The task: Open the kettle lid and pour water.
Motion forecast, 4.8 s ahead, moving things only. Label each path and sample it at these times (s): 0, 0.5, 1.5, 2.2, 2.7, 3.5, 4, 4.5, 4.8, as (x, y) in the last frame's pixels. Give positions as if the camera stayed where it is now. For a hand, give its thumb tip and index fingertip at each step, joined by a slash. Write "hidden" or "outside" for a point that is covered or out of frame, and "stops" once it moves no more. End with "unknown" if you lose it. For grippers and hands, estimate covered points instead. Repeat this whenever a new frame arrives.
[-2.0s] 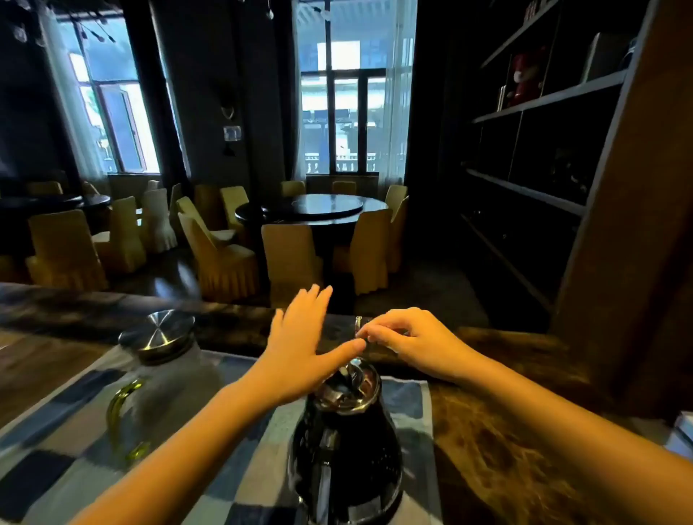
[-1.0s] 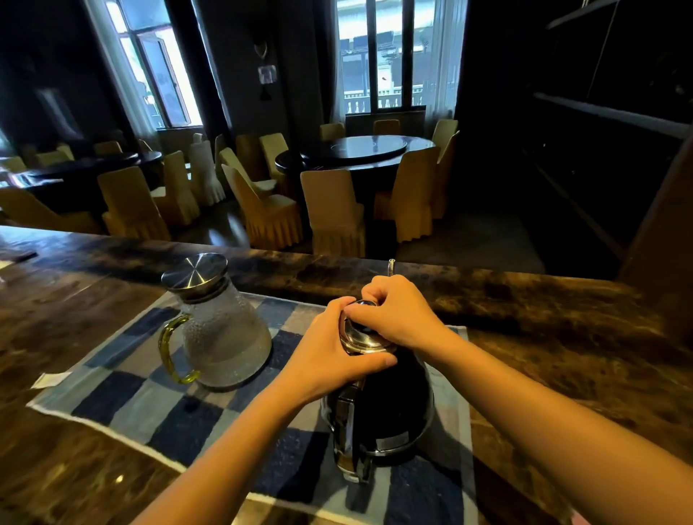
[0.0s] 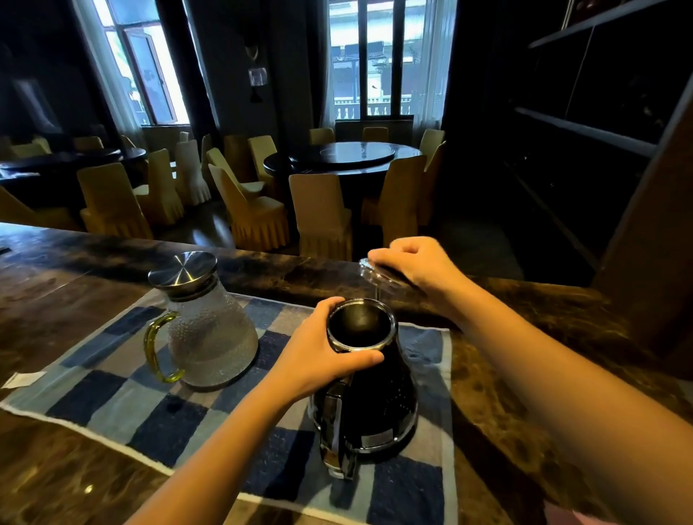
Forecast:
round metal kettle lid: (384, 274) (487, 352) (487, 376) stops
textured glass pitcher with yellow handle: (205, 325) (205, 325) (205, 325) (205, 325) (199, 321) (215, 329) (248, 267) (408, 206) (504, 276)
left hand: (380, 355)/(353, 295) (380, 355)/(352, 295) (369, 336)/(339, 283) (156, 321)/(142, 274) (163, 318)/(181, 288) (200, 342)/(197, 303) (207, 288)/(209, 240) (414, 228)/(362, 187) (514, 278)/(485, 275)
right hand: (367, 255)/(393, 271) (479, 328)/(495, 352) (454, 302)/(464, 294) (186, 336)/(211, 315) (160, 321)/(148, 340) (206, 312)/(193, 335) (255, 209)/(270, 238) (417, 74)/(479, 102) (464, 172)/(531, 186)

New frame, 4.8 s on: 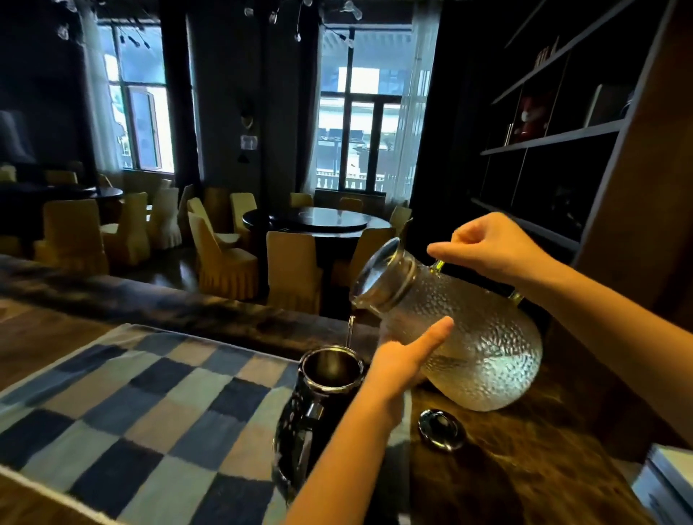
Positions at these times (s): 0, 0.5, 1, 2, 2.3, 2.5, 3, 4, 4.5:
textured glass pitcher with yellow handle: (453, 330) (448, 336) (434, 334) (423, 333) (420, 336) (419, 335) (417, 333) (415, 332) (420, 348)
left hand: (458, 329)/(438, 327) (446, 328)/(442, 335) (425, 324)/(423, 331) (406, 330)/(419, 331) (406, 319)/(413, 334) (405, 322)/(419, 336) (412, 324)/(429, 320) (407, 321)/(422, 318) (409, 335)/(421, 351)
right hand: (423, 246)/(468, 261) (396, 271)/(429, 282) (369, 274)/(403, 278) (349, 281)/(384, 276) (347, 285)/(384, 279) (344, 286)/(383, 276) (340, 285)/(377, 273) (337, 280)/(373, 268) (354, 285)/(387, 286)

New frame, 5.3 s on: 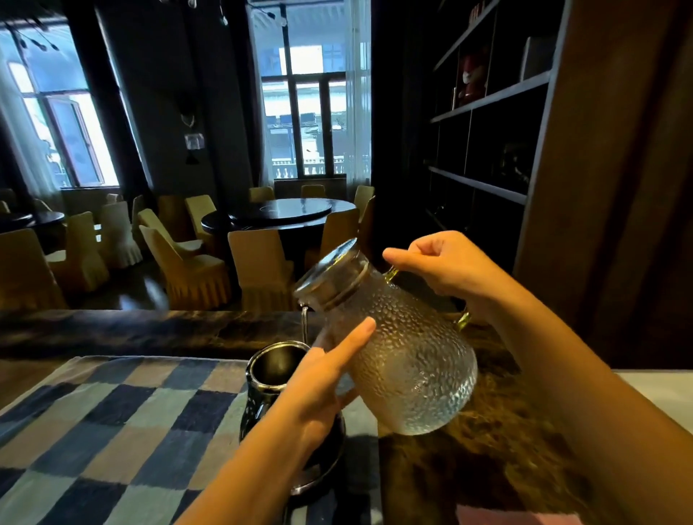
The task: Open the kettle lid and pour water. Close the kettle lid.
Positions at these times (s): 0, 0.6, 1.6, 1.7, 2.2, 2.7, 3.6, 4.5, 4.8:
round metal kettle lid: (408, 399) (408, 399) (408, 399) (408, 399) (408, 399) (408, 399) (406, 398) (281, 360) (285, 365)
textured glass pitcher with yellow handle: (392, 344) (221, 269) (131, 383) (134, 388) (123, 390) (126, 396) stops
left hand: (374, 328)/(369, 309) (164, 236)/(211, 224) (110, 375)/(145, 339) (109, 380)/(143, 345) (94, 385)/(115, 347) (95, 325)/(77, 291) (292, 381)/(273, 337) stops
right hand: (380, 252)/(417, 274) (245, 194)/(263, 227) (82, 374)/(57, 408) (74, 384)/(46, 423) (51, 403)/(21, 434) (108, 391)/(115, 359) (402, 393)/(409, 386) (250, 347)/(283, 352) (254, 351)/(276, 358)

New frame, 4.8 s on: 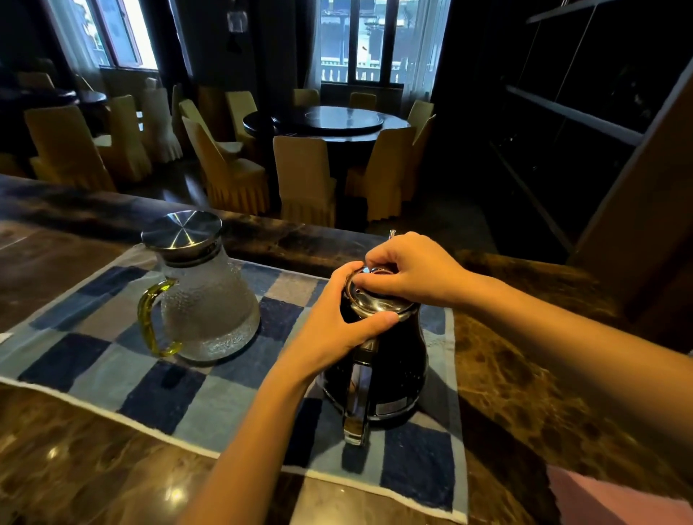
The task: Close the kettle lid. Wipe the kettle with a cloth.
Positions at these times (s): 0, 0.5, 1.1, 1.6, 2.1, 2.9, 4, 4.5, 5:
pink and green cloth: (615, 500) (615, 500) (615, 500) (615, 500) outside (534, 381) (424, 326) (420, 352) (417, 354)
left hand: (392, 315)/(368, 260) (396, 314)/(367, 259) (396, 326)/(361, 269) (385, 348)/(360, 284) (384, 354)/(363, 287) (408, 273)/(407, 272) (402, 276)/(403, 266) (411, 275)/(410, 267) (406, 273)/(409, 272)
right hand: (350, 273)/(371, 284) (349, 269)/(373, 284) (407, 289)/(400, 278) (577, 488)/(558, 446) (580, 473)/(591, 481) (583, 372)/(544, 352) (468, 280)/(437, 261) (431, 313)/(414, 299) (423, 319)/(416, 282)

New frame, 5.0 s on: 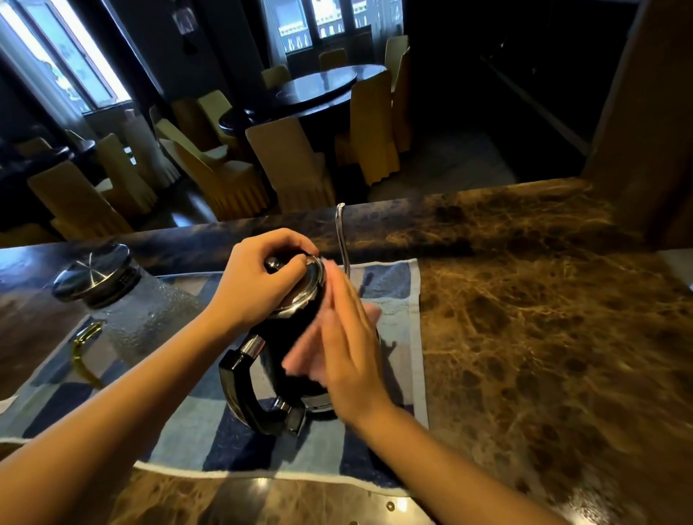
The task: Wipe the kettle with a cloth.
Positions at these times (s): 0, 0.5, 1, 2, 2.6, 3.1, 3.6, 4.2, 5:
pink and green cloth: (319, 344) (330, 358) (362, 371) (374, 329) (342, 335) (390, 334) (360, 336) (376, 329) (332, 340)
left hand: (305, 256)/(317, 252) (305, 253)/(321, 250) (303, 251)/(319, 247) (304, 250)/(318, 245) (302, 251)/(317, 245) (318, 260)/(324, 249) (321, 259)/(324, 248) (314, 252)/(320, 246) (312, 251)/(319, 246)
right hand: (325, 304)/(324, 261) (317, 322)/(332, 273) (303, 356)/(336, 300) (337, 298)/(328, 261) (336, 276)/(328, 242) (355, 269)/(328, 264) (370, 286)/(346, 277) (335, 312)/(345, 275) (328, 336)/(341, 288)

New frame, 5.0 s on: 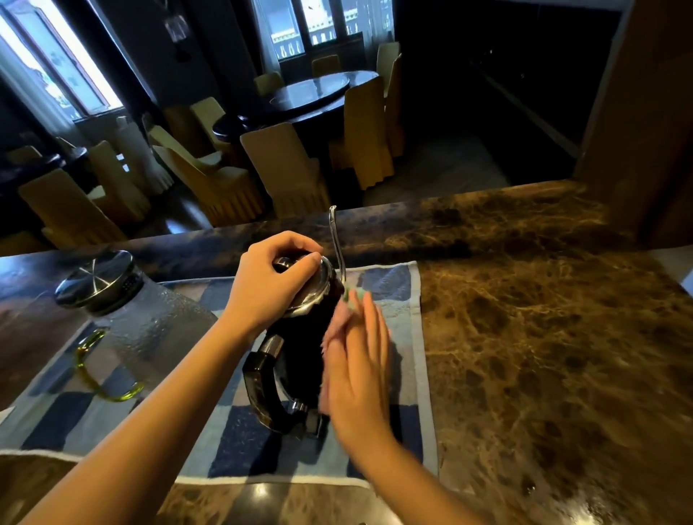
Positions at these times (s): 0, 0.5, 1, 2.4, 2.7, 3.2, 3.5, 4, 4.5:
pink and green cloth: (338, 341) (345, 322) hidden (378, 333) (351, 340) (349, 358) (362, 347) (377, 333) (388, 393)
left hand: (316, 253)/(323, 249) (314, 252)/(322, 248) (316, 250)/(322, 246) (327, 237)/(324, 241) (319, 245)/(315, 247) (310, 246)/(302, 245) (314, 248)/(306, 246) stops
right hand: (334, 337)/(347, 289) (335, 333)/(359, 285) (349, 267)/(330, 281) (367, 294)/(356, 284) (344, 338)/(351, 303) (349, 351)/(362, 314) (328, 273)/(317, 291) (356, 297)/(342, 308) (396, 356)/(381, 351)

